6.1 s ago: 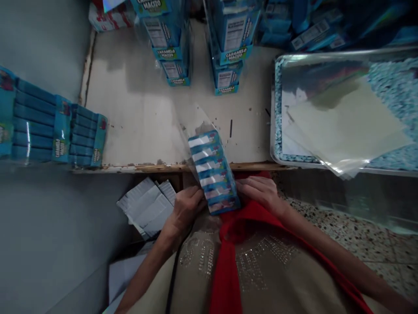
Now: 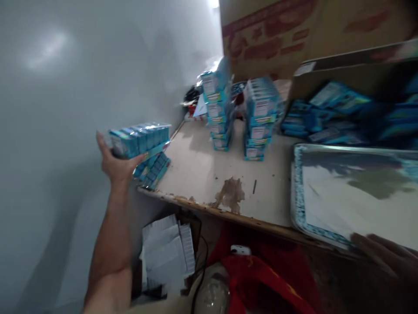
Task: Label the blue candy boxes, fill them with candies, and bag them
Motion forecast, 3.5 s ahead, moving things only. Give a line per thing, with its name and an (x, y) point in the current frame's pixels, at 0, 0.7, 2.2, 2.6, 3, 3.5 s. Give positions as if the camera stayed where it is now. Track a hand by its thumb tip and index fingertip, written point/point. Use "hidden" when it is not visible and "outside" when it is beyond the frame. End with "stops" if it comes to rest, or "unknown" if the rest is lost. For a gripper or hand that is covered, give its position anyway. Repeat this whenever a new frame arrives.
bagged pack of blue candy boxes: (138, 141) (258, 45) (280, 74) stops
left hand: (150, 149)/(104, 132) (265, 61)/(229, 28) (194, 189)/(191, 181) (201, 187)/(204, 178) (203, 182)/(206, 167) (209, 184)/(204, 183)

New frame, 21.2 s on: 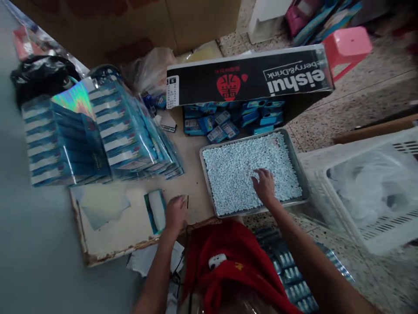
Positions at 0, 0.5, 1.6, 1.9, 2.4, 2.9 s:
small blue candy box: hidden hidden (242, 160) (232, 166) (231, 168) (230, 170)
handful of pale blue candies: hidden hidden hidden (264, 159) (259, 157) (247, 161)
left hand: (183, 200)/(186, 198) (211, 125)/(204, 117) (243, 160)/(234, 158) (232, 170)/(228, 163) (231, 173)/(232, 165) (231, 173)/(232, 166)
right hand: (251, 176)/(252, 173) (258, 147)/(263, 142) unknown

